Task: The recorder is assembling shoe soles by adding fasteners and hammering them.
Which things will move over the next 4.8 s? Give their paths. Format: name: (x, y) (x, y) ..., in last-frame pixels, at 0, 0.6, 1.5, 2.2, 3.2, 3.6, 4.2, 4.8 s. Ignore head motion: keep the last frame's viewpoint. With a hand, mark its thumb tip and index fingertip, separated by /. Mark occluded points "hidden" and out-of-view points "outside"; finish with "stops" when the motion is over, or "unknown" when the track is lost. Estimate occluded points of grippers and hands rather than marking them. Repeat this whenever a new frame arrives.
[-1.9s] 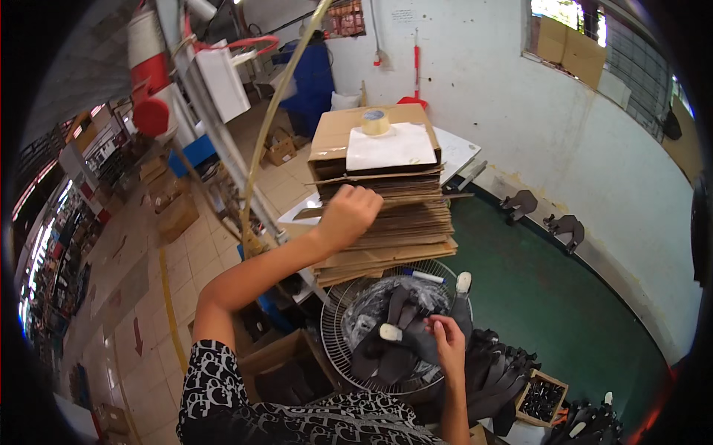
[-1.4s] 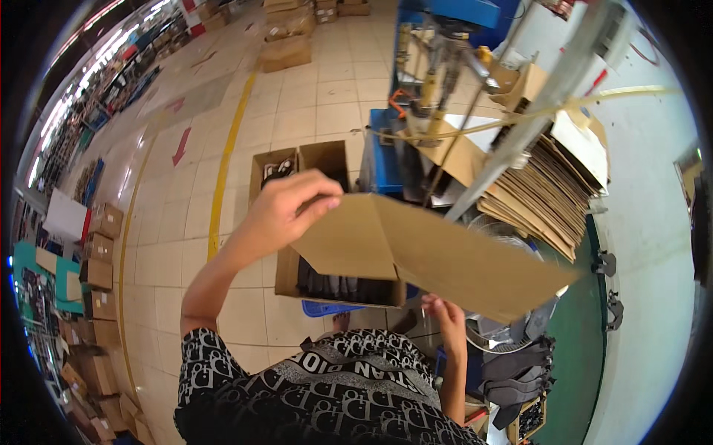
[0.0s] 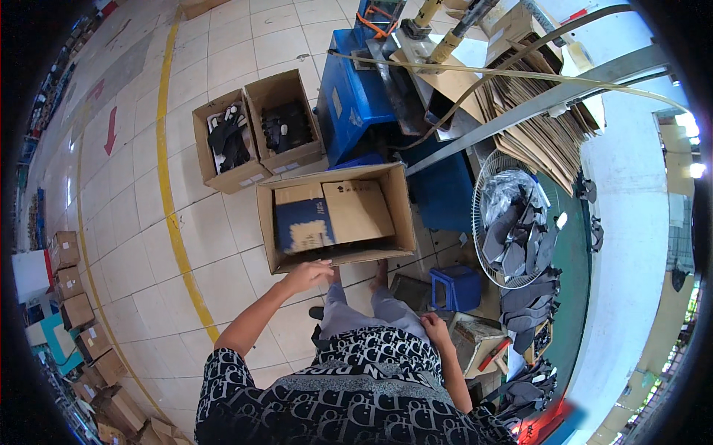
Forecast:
pair of dark shoe soles: hidden hidden hidden (550, 242) (543, 235) (517, 236) (414, 258) (336, 197)
left hand: (324, 276)/(331, 270) (356, 232)/(357, 229) (542, 198)/(541, 190) (552, 200)/(548, 203) (525, 206)/(524, 201) (525, 212)/(520, 201) (404, 244)/(399, 237) (330, 220)/(332, 213)
right hand: (422, 318)/(424, 316) (481, 294)/(475, 293) (584, 256)/(581, 251) (566, 239)/(560, 237) (573, 232)/(569, 221) (531, 230)/(528, 226) (431, 238)/(425, 237) (339, 185)/(340, 182)

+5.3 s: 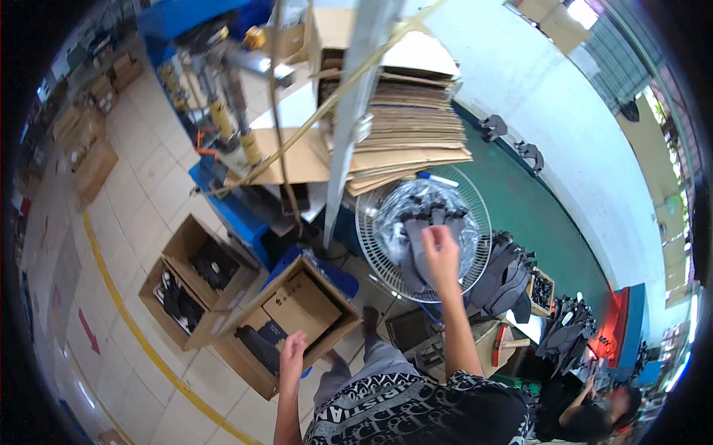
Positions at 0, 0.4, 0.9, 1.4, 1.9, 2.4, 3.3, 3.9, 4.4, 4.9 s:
stack of dark shoe soles: hidden hidden hidden hidden (517, 248) (498, 254) (507, 245) (455, 248) hidden hidden
pair of dark shoe soles: hidden hidden hidden hidden hidden hidden hidden hidden (449, 250) (432, 245)
left hand: (301, 341)/(302, 332) (451, 237)/(444, 231) (474, 205)/(473, 205) (415, 228)/(417, 231) (415, 228)/(404, 220) (506, 278)/(505, 275) (495, 243)/(492, 232) (453, 250)/(445, 236) (458, 253)/(444, 238) (430, 251)/(418, 243)
right hand: (425, 231)/(429, 232) (479, 235)/(477, 236) (531, 220)/(528, 217) (464, 227)/(466, 229) (498, 231)/(495, 237) (484, 257)/(505, 254) (514, 225)/(505, 220) (465, 239)/(469, 236) (481, 249)/(486, 249) (464, 244)/(467, 244)

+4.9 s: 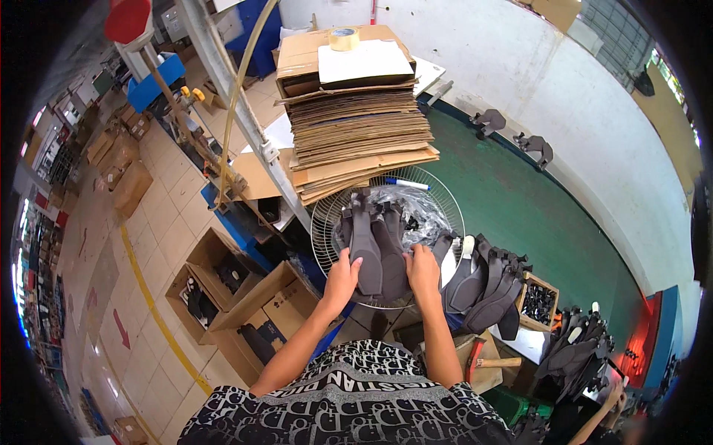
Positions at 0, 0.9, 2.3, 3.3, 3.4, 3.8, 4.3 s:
pair of dark shoe soles: (377, 254) (368, 262) (267, 338) stops
pair of dark shoe soles: hidden hidden hidden (404, 246) (415, 254) (446, 255) (416, 279)
left hand: (359, 258)/(352, 251) (328, 274)/(328, 269) (234, 353)/(236, 349) (401, 257)/(394, 247) (401, 252)/(390, 243) (407, 235)/(391, 217) (395, 272)/(397, 261)
right hand: (407, 252)/(414, 252) (400, 252)/(405, 246) (256, 336)/(256, 332) (413, 241)/(411, 239) (423, 243)/(424, 239) (456, 246)/(454, 240) (433, 274)/(445, 275)

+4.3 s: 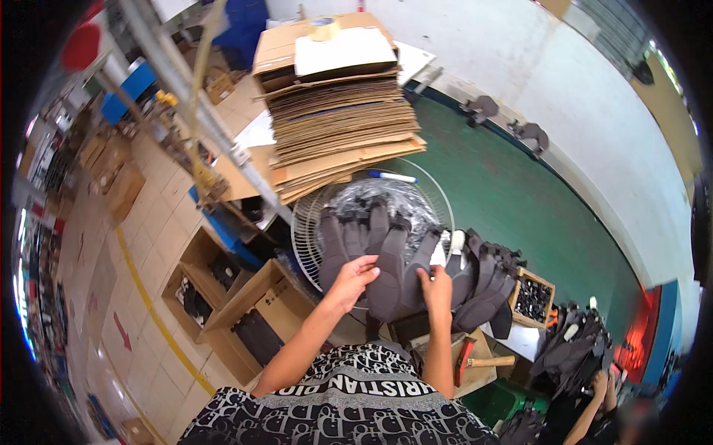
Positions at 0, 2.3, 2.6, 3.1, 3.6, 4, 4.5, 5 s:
pair of dark shoe soles: (399, 278) (276, 337) (273, 352) (264, 340) (268, 325) stops
pair of dark shoe soles: hidden hidden hidden hidden hidden hidden (375, 244) (342, 299)
left hand: (377, 270)/(380, 258) (264, 340)/(272, 333) (261, 349)/(261, 345) (272, 317)/(267, 317) (276, 318)/(278, 313) (379, 261)/(372, 247) (373, 242)/(367, 234) (318, 304)/(318, 293)
right hand: (419, 270)/(433, 270) (281, 329)/(280, 326) (272, 343)/(274, 342) (277, 315)/(281, 309) (372, 305)/(373, 303) (481, 283)/(502, 290) (494, 293)/(512, 296) (343, 287)/(342, 288)

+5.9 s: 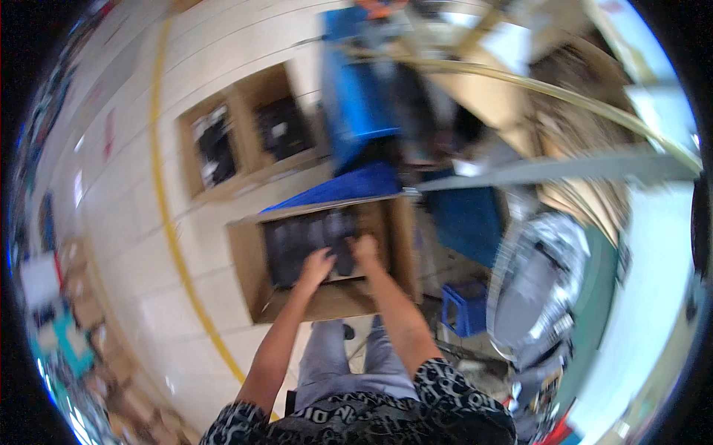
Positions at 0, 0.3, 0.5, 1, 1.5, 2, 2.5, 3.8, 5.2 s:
pair of dark shoe soles: hidden hidden hidden (544, 313) (524, 334) (361, 271) (344, 234) stops
pair of dark shoe soles: hidden hidden hidden hidden hidden hidden hidden (584, 309) (314, 356)
left hand: (332, 255)/(326, 246) (384, 262)/(386, 253) (554, 288)/(553, 280) (553, 309)/(554, 296) (528, 325)/(524, 319) (345, 266)/(339, 264) (327, 268)/(327, 264) (585, 307)/(584, 300) (315, 361)/(330, 345)
right hand: (343, 239)/(353, 240) (404, 305)/(396, 294) (560, 345)/(558, 342) (560, 356)/(558, 361) (555, 321)/(547, 317) (367, 253)/(367, 251) (368, 264)/(371, 257) (574, 350)/(575, 354) (327, 364)/(322, 348)

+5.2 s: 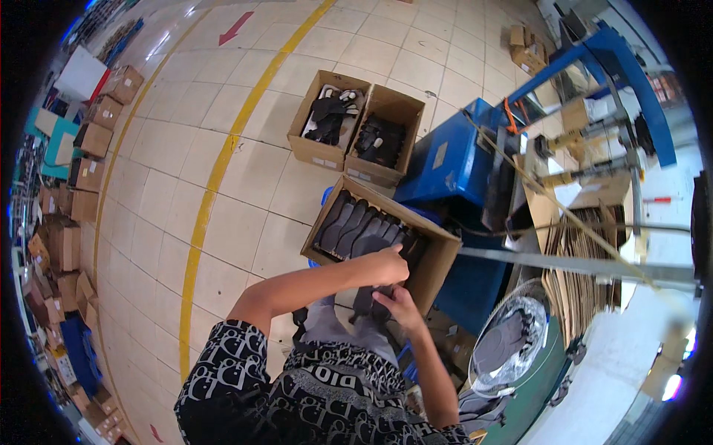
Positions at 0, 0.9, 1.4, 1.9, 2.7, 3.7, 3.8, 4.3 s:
pair of dark shoe soles: (373, 284) (335, 206) (370, 217) (370, 217) (370, 217) (370, 217) (370, 217) hidden
dark heeled shoe sole: hidden hidden hidden (508, 404) (528, 399) (543, 387) stops
dark heeled shoe sole: hidden hidden hidden (498, 412) (524, 417) (511, 389) (512, 394) (538, 380)
dark heeled shoe sole: hidden hidden hidden (527, 347) (527, 347) (510, 342) (514, 344) (568, 355)
left hand: (374, 287)/(387, 285) (326, 217)/(322, 207) (436, 272)/(437, 274) (501, 404)/(500, 395) (524, 394)/(526, 387) (521, 342)/(526, 327) (524, 343)/(526, 330) (566, 352)/(564, 350)
right hand: (377, 295)/(378, 284) (337, 213)/(339, 221) (528, 346)/(523, 339) (496, 410)/(494, 416) (524, 424)/(524, 419) (520, 395)/(519, 390) (520, 400)/(519, 395) (539, 389)/(537, 380)

